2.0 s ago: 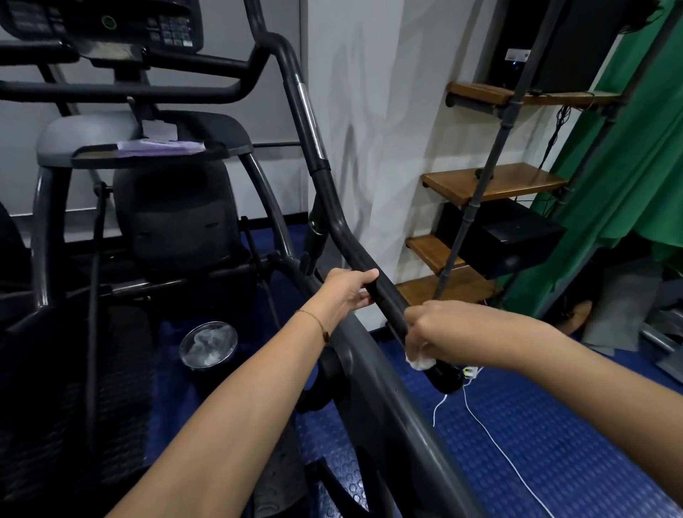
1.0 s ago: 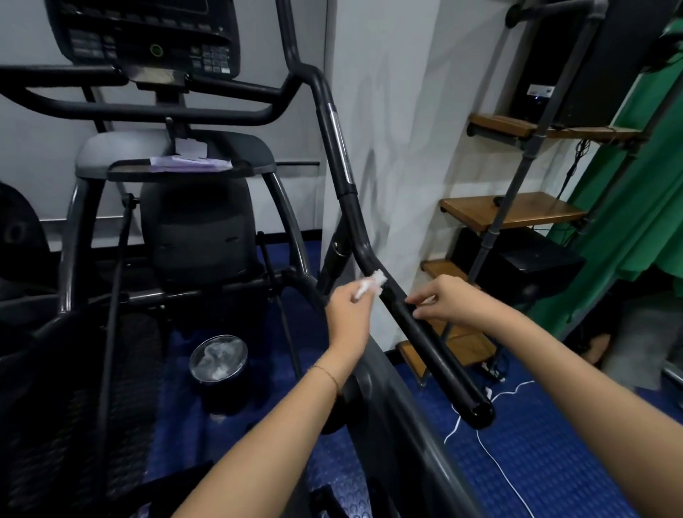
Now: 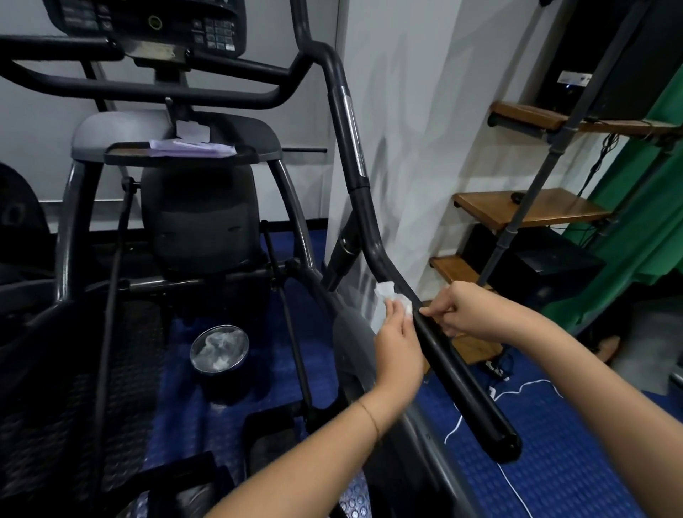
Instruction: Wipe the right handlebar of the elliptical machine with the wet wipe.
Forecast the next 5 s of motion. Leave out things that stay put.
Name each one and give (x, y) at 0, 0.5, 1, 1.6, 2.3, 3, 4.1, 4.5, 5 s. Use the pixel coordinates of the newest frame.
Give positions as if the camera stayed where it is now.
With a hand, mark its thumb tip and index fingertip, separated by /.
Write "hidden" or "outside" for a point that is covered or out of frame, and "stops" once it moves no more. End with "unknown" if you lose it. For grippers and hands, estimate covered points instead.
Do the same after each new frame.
white wet wipe: (388, 302) (380, 284) (369, 268) (377, 288) (387, 311) (402, 302) (439, 343) (449, 361) (435, 365)
left hand: (407, 315)/(399, 297) (396, 288)/(407, 287) (375, 261)/(385, 285) (364, 254)/(370, 257) (382, 299)/(394, 300) (394, 284)/(408, 295) (383, 294)/(405, 275) (379, 297)/(403, 276) (383, 292)/(405, 272)
right hand: (443, 315)/(417, 326) (427, 312)/(430, 334) (426, 312)/(428, 327) (423, 307)/(418, 317) (428, 319)/(429, 329) (414, 298)/(412, 271) (449, 344)/(430, 337) (478, 386)/(455, 376) (443, 374)/(431, 367)

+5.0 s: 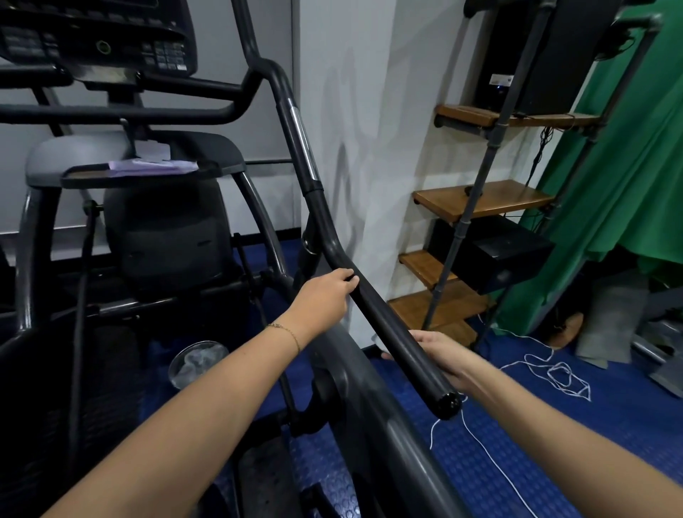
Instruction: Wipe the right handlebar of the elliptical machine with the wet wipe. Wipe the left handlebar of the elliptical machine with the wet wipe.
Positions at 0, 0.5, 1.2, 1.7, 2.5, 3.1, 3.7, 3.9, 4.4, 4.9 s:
white wet wipe: (390, 345) (382, 351) (374, 282) (351, 276) (371, 332) (412, 371) (222, 207) (160, 188) (69, 163) (24, 148)
left hand: (339, 284)/(359, 264) (337, 285)/(358, 267) (326, 264)/(351, 240) (308, 269)/(349, 241) (305, 269)/(349, 243) (306, 267)/(349, 244) (226, 184)/(235, 183) (162, 170)/(163, 168) (68, 140)/(63, 145) (25, 139)/(33, 142)
right hand: (397, 352)/(387, 347) (386, 349)/(382, 352) (372, 284)/(366, 282) (355, 274)/(351, 273) (382, 361)/(377, 356) (411, 368)/(433, 374) (226, 185)/(232, 186) (165, 167)/(161, 166) (92, 131)/(87, 122) (25, 141)/(17, 136)

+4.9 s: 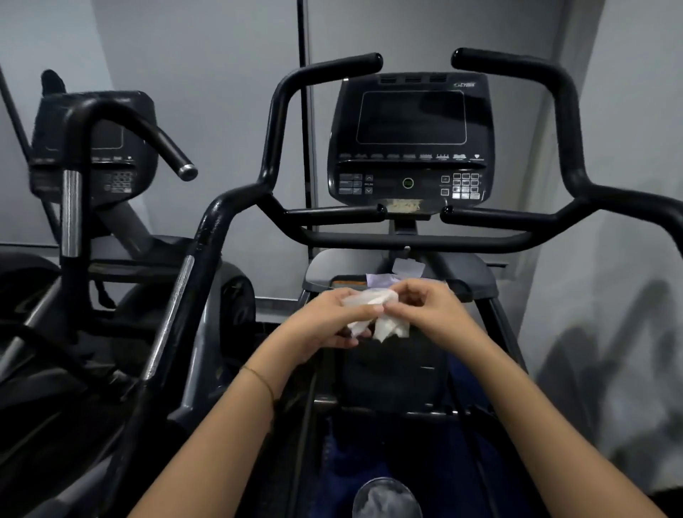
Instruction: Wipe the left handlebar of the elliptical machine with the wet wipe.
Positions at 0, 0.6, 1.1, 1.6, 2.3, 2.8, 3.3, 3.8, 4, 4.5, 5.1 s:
white wet wipe: (378, 313) (343, 241) (343, 201) (332, 200) (306, 217) (288, 208) (294, 207) (313, 205) (343, 202) (348, 235) (344, 231)
left hand: (384, 305)/(383, 303) (334, 226)/(331, 229) (260, 189)/(262, 182) (251, 182)/(257, 183) (254, 182)/(258, 180) (252, 186)/(258, 186) (250, 187)/(257, 188) (256, 190)/(260, 190) (251, 189)/(257, 192) (254, 189)/(259, 188) (256, 191)/(259, 186)
right hand: (381, 306)/(378, 301) (348, 234)/(343, 229) (357, 213)/(352, 209) (332, 220)/(331, 200) (302, 205)/(305, 209) (299, 215)/(294, 215) (305, 216)/(300, 209) (318, 218)/(311, 201) (341, 201)/(342, 195) (351, 234)/(348, 231) (345, 231)/(347, 229)

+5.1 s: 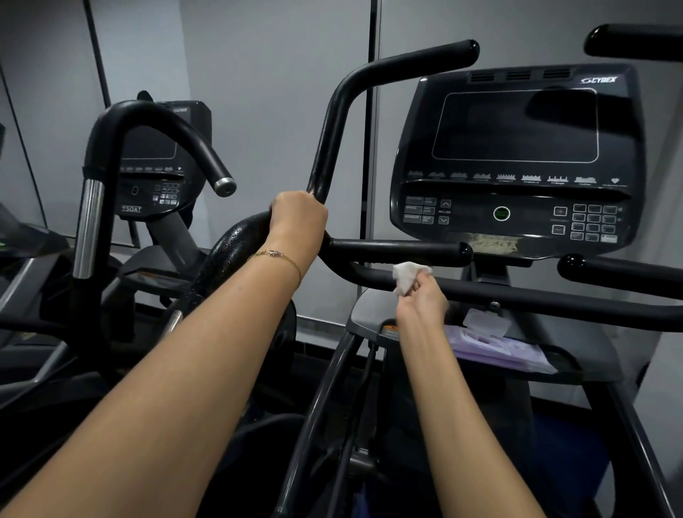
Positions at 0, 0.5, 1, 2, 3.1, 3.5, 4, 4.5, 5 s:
white wet wipe: (408, 277) (371, 276) (356, 272) (393, 246) (380, 244) (384, 239) (374, 242) (379, 247) (467, 127)
left hand: (295, 216)/(302, 210) (295, 214)/(302, 212) (296, 215)/(302, 210) (296, 214)/(301, 208) (293, 212)/(301, 208) (300, 215)/(305, 209) (299, 211)/(304, 204) (296, 213)/(301, 209) (327, 149)/(331, 147)
right hand: (409, 275)/(412, 275) (380, 275)/(380, 274) (361, 267)/(355, 267) (408, 254)/(407, 248) (395, 276)/(392, 265) (390, 236)/(392, 238) (380, 253)/(381, 257) (386, 270)/(383, 261) (470, 115)/(469, 114)

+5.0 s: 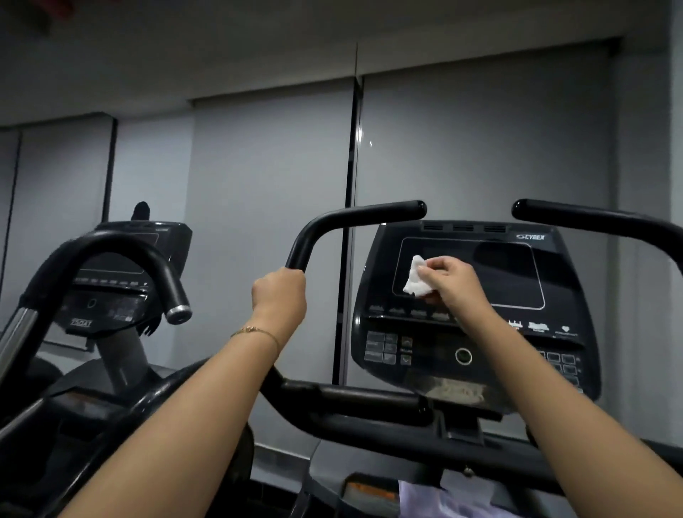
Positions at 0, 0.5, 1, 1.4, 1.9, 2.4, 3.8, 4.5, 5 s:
white wet wipe: (417, 278) (399, 196) (398, 207) (389, 209) (346, 209) (336, 211) (291, 259) (287, 281) (316, 217)
left hand: (283, 290)/(289, 287) (287, 277)/(286, 271) (285, 281)/(281, 271) (283, 283)/(281, 269) (284, 281)/(279, 268) (285, 281)/(279, 267) (283, 300)/(276, 294) (275, 296)/(282, 285) (282, 301)/(282, 294)
right hand: (418, 268)/(418, 267) (401, 196)/(402, 188) (404, 209)/(402, 222) (390, 206)/(386, 216) (355, 220)/(347, 216) (347, 210)/(341, 215) (286, 262)/(289, 261) (283, 292)/(284, 294) (328, 215)/(326, 222)

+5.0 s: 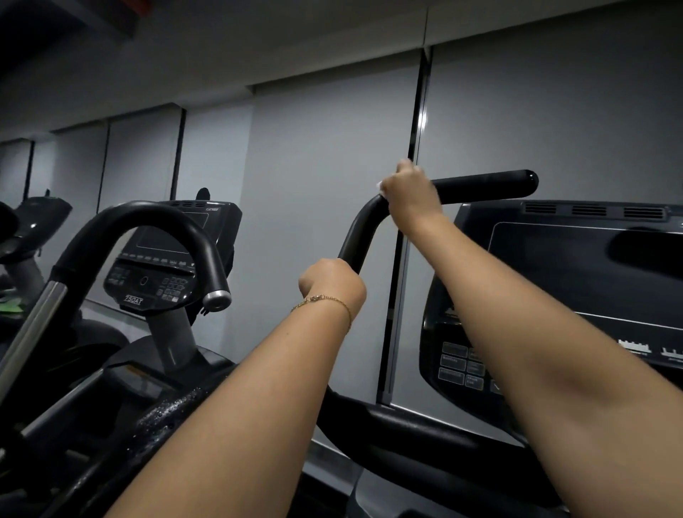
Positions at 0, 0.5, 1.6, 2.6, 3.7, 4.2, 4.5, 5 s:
white wet wipe: (382, 189) (411, 183) (453, 207) (381, 226) (335, 276) (336, 276) (330, 287) (320, 294)
left hand: (336, 292)/(335, 283) (333, 289)/(332, 278) (337, 288)/(335, 278) (353, 270)/(336, 262) (293, 354)/(275, 346) (298, 352)/(275, 348) (295, 359)/(270, 353) (303, 340)/(302, 332)
right hand: (398, 187)/(394, 196) (421, 193)/(411, 200) (446, 207)/(453, 205) (381, 228)/(384, 223) (345, 283)/(331, 278) (330, 285)/(331, 280) (344, 285)/(324, 282) (330, 311)/(327, 308)

